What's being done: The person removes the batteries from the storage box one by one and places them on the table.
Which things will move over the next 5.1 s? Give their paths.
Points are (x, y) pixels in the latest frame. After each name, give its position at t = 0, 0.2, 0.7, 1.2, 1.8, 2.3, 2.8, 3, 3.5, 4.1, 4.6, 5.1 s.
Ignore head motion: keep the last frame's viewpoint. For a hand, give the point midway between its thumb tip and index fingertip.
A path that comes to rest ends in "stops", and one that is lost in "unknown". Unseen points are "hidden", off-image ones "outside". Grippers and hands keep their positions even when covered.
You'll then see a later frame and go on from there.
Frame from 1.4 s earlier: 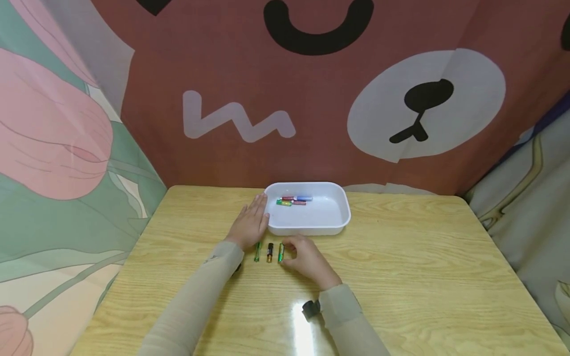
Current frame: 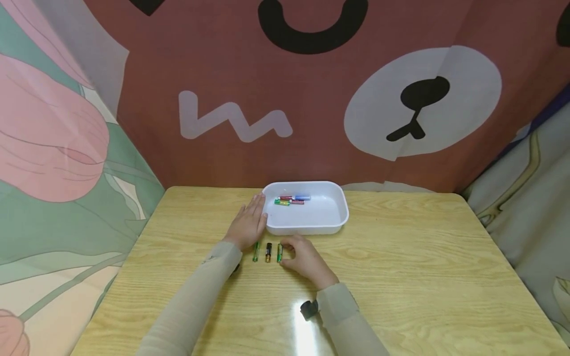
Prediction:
right hand: (282, 253) (282, 253) (283, 253) (282, 253) (285, 242) (291, 221) (294, 207) (294, 206) (292, 201) (286, 205) (281, 207) (278, 206)

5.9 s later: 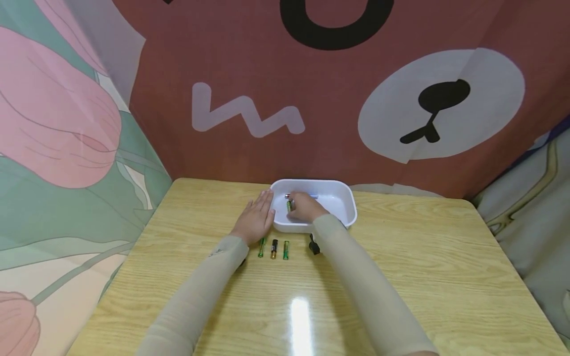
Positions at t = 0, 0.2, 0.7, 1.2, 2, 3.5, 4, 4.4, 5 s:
green battery: (289, 206) (290, 207) (292, 205) (294, 204) (302, 208) (302, 237) (298, 243) stops
right hand: (290, 209) (291, 212) (291, 209) (294, 205) (303, 210) (303, 240) (299, 247) stops

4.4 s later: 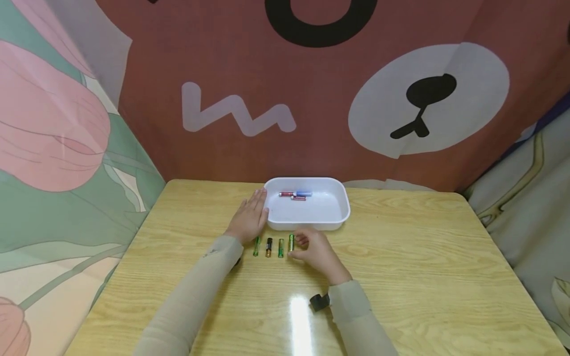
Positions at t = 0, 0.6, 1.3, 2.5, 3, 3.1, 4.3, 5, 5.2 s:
right hand: (293, 246) (292, 247) (291, 249) (292, 249) (295, 242) (295, 241) (306, 210) (304, 199) (303, 197)

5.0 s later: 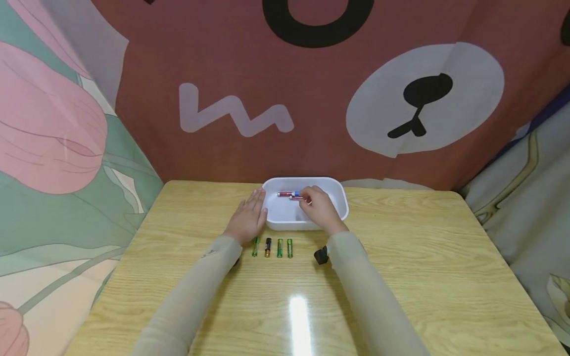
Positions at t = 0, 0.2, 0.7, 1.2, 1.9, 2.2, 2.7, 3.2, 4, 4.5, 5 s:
right hand: (302, 198) (302, 197) (301, 200) (300, 202) (293, 203) (294, 204) (293, 210) (293, 210) (291, 204) stops

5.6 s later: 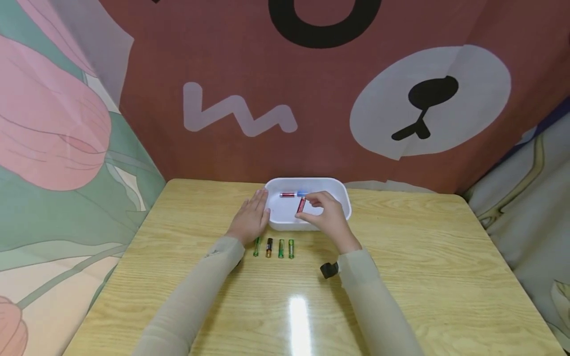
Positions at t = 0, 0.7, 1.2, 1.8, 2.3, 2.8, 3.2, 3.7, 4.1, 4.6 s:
red battery: (301, 206) (305, 222) (303, 233) (302, 239) (303, 243) stops
right hand: (303, 207) (307, 225) (305, 235) (304, 242) (304, 246) stops

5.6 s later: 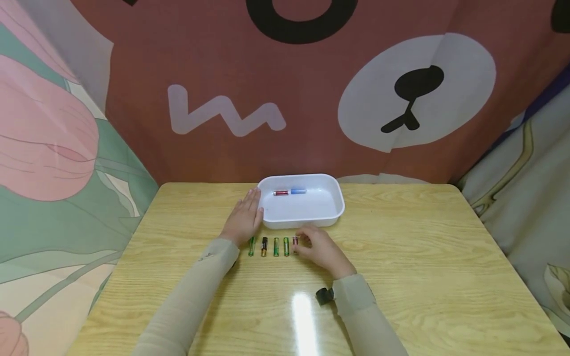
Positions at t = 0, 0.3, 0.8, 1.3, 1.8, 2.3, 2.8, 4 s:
right hand: (295, 243) (297, 237) (299, 226) (300, 210) (299, 200) (296, 194) stops

